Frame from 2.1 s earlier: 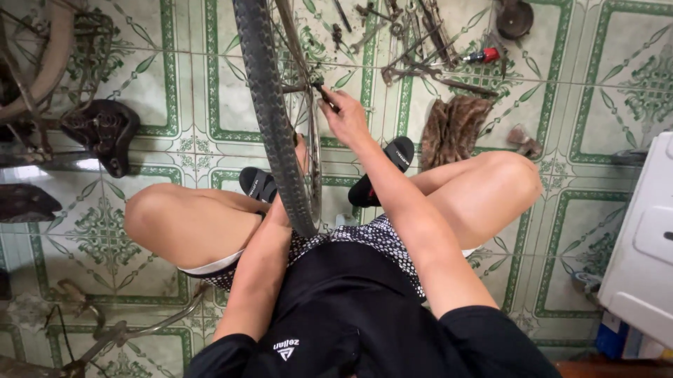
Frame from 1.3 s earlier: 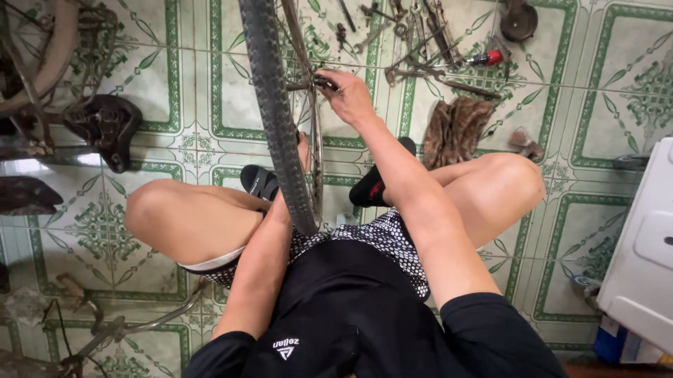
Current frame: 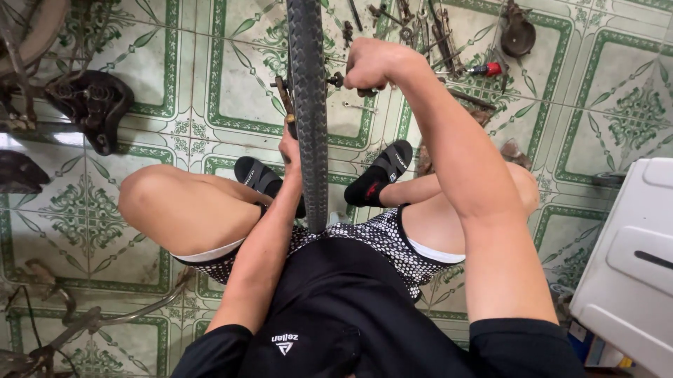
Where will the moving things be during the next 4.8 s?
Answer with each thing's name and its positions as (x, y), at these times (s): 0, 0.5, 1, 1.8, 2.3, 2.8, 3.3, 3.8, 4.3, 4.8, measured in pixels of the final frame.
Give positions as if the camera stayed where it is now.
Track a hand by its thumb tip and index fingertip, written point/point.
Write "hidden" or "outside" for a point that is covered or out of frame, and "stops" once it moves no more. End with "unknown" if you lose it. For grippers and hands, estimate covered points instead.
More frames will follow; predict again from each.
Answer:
bicycle wheel with knobby tire: (308, 86) (303, 89) (309, 85) (298, 85) (299, 87) (301, 85) (297, 84) (306, 86) (305, 84) (293, 80)
dark open-end wrench: (349, 83) (350, 97) (340, 99) (337, 93) (333, 79) (343, 98) (358, 91) (352, 92) (347, 99) (332, 93)
adjustable wrench with black and yellow handle: (287, 108) (284, 104) (287, 108) (278, 94) (278, 94) (280, 101) (276, 93) (287, 109) (286, 106) hidden
left hand: (313, 127)/(301, 116) (308, 128)/(301, 120) (306, 125)/(304, 118) (299, 126)/(300, 114) (303, 128)/(302, 119) (293, 124)/(298, 117) (299, 127)/(301, 116) (307, 129)/(300, 117) (307, 127)/(304, 117) (304, 134)/(305, 139)
right hand: (354, 83)/(363, 87) (348, 84)/(354, 90) (338, 112)/(337, 100) (329, 96)/(331, 84) (331, 83)/(325, 66) (340, 106)/(344, 102) (358, 98)/(363, 98) (356, 92)/(367, 93) (349, 89)/(356, 95) (332, 107)/(337, 99)

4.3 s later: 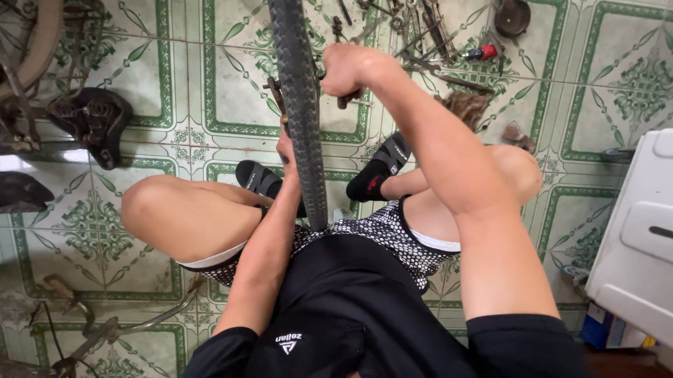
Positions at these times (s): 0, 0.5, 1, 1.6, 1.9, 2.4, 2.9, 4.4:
bicycle wheel with knobby tire: (298, 84) (286, 81) (283, 82) (276, 78) (285, 79) (288, 78) (299, 85) (303, 85)
dark open-end wrench: (339, 96) (324, 91) (328, 96) (330, 79) (327, 71) (341, 75) (356, 85) (340, 97)
left hand: (303, 127)/(299, 116) (301, 134)/(303, 139) (304, 139)/(304, 139) (294, 133)/(287, 131) (284, 133)/(282, 133) (293, 128)/(299, 131) (306, 125)/(294, 115) (308, 127)/(300, 118)
right hand: (339, 86)/(347, 91) (325, 105)/(330, 96) (324, 110)/(324, 86) (321, 79)/(320, 64) (323, 78)/(319, 59) (338, 81)/(338, 72) (359, 87)/(359, 86) (340, 87)/(345, 86)

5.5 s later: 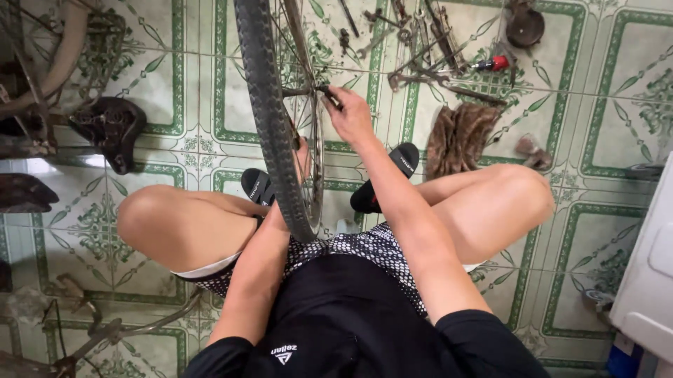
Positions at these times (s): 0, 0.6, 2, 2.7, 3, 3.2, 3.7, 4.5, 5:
bicycle wheel with knobby tire: (278, 92) (276, 95) (315, 94) (295, 98) (287, 95) (285, 92) (291, 92) (292, 95) (299, 92)
dark open-end wrench: (331, 98) (330, 95) (337, 83) (325, 91) (320, 94) (326, 102) (326, 103) (343, 110) (356, 86)
adjustable wrench with black and yellow handle: (293, 133) (293, 134) (292, 120) (276, 108) hidden hidden hidden hidden (278, 106)
left hand: (292, 147)/(305, 145) (305, 152)/(301, 145) (302, 137)/(294, 125) (302, 137)/(297, 125) (302, 142)/(303, 144) (295, 144)/(302, 148) (293, 139)/(299, 144) (301, 140)/(303, 135) (298, 131)/(295, 119)
right hand: (323, 101)/(325, 89) (323, 96)/(322, 84) (341, 88)/(346, 81) (331, 91)/(333, 90) (323, 126)/(326, 102) (326, 115)/(326, 90) (323, 102)/(323, 92) (339, 108)/(342, 103) (358, 96)/(357, 92)

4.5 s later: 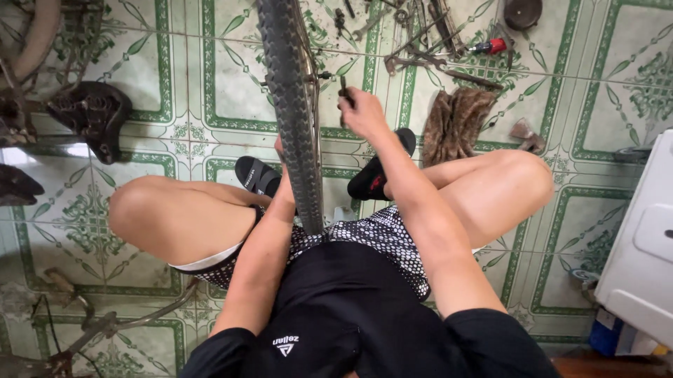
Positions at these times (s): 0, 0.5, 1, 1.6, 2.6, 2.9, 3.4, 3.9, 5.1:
bicycle wheel with knobby tire: (291, 82) (298, 78) (287, 78) (288, 76) (299, 80) (302, 80) (309, 81) (307, 81) (279, 74)
dark open-end wrench: (345, 98) (361, 72) (342, 89) (332, 78) (355, 72) (357, 82) (349, 81) (342, 92) (332, 80)
adjustable wrench with black and yellow handle: hidden (276, 94) hidden hidden (279, 98) (283, 104) (289, 107) (286, 106) (292, 121)
left hand: (300, 129)/(302, 124) (297, 119)/(293, 107) (296, 132)/(293, 130) (291, 127)/(294, 133) (301, 120)/(295, 110) (308, 121)/(296, 110) (306, 121)/(299, 114) (307, 122)/(294, 109) (300, 122)/(293, 129)
right hand: (341, 96)/(344, 91) (364, 83)/(361, 79) (336, 94)/(337, 97) (328, 85)/(324, 82) (349, 77)/(354, 70) (351, 84)/(359, 79) (351, 83)/(353, 79) (347, 82)/(354, 82) (328, 82)/(329, 63)

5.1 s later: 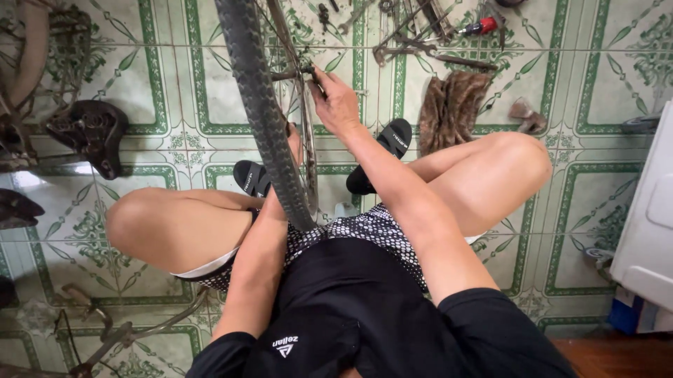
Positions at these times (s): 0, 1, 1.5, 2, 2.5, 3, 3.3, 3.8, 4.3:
bicycle wheel with knobby tire: (269, 78) (271, 79) (278, 85) (291, 85) (292, 85) (282, 86) (269, 81) stops
dark open-end wrench: (317, 80) (315, 71) (347, 76) (319, 72) (313, 76) (309, 78) (308, 79) (322, 92) (323, 83)
left hand: (294, 125)/(288, 132) (290, 133)/(285, 126) (286, 126)/(286, 117) (296, 126)/(287, 116) (301, 126)/(288, 117) (294, 129)/(294, 125) (309, 134)/(314, 139) (316, 133)/(313, 135) (300, 137)/(293, 134)
right hand: (313, 83)/(312, 64) (313, 75)/(305, 56) (344, 84)/(345, 70) (331, 76)/(329, 71) (330, 72)/(339, 71) (320, 84)/(324, 79) (319, 107)/(321, 91) (317, 95)/(316, 78) (316, 87)/(317, 72)

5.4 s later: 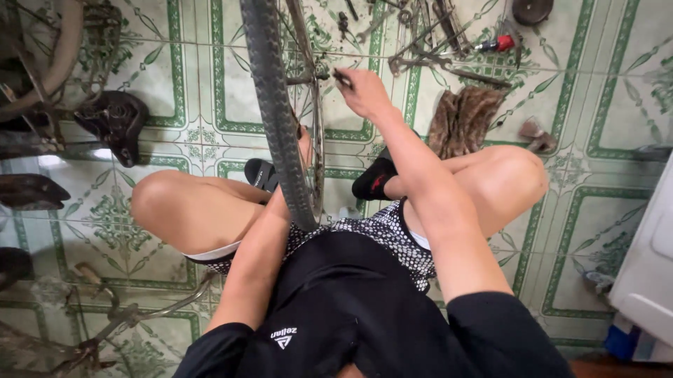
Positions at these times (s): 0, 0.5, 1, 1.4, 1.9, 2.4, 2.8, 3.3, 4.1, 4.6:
bicycle wheel with knobby tire: (282, 81) (295, 85) (303, 86) (314, 85) (345, 73) (349, 69) (333, 77) (326, 82) (318, 81) (304, 86)
dark open-end wrench: (343, 80) (356, 95) (345, 87) (339, 85) (341, 86) (344, 86) hidden hidden (343, 95) (352, 87)
adjustable wrench with black and yellow handle: (298, 125) (276, 95) (285, 111) (293, 113) (303, 109) (308, 106) (299, 111) (296, 114) (295, 109) (287, 110)
left hand: (291, 141)/(297, 134) (292, 125)/(299, 119) (305, 125)/(301, 114) (295, 122)/(304, 120) (308, 121)/(301, 113) (304, 112)/(313, 117) (299, 121)/(303, 117) (292, 117)/(301, 129) (306, 126)/(294, 111) (309, 124)/(298, 112)
right hand: (338, 82)/(336, 69) (350, 92)/(351, 86) (343, 85)/(347, 82) (341, 81)/(350, 86) (345, 86)/(348, 78) (355, 89)/(354, 99) (339, 108)/(336, 111) (339, 88)/(334, 92) (339, 100)/(343, 95) (350, 93)/(352, 84)

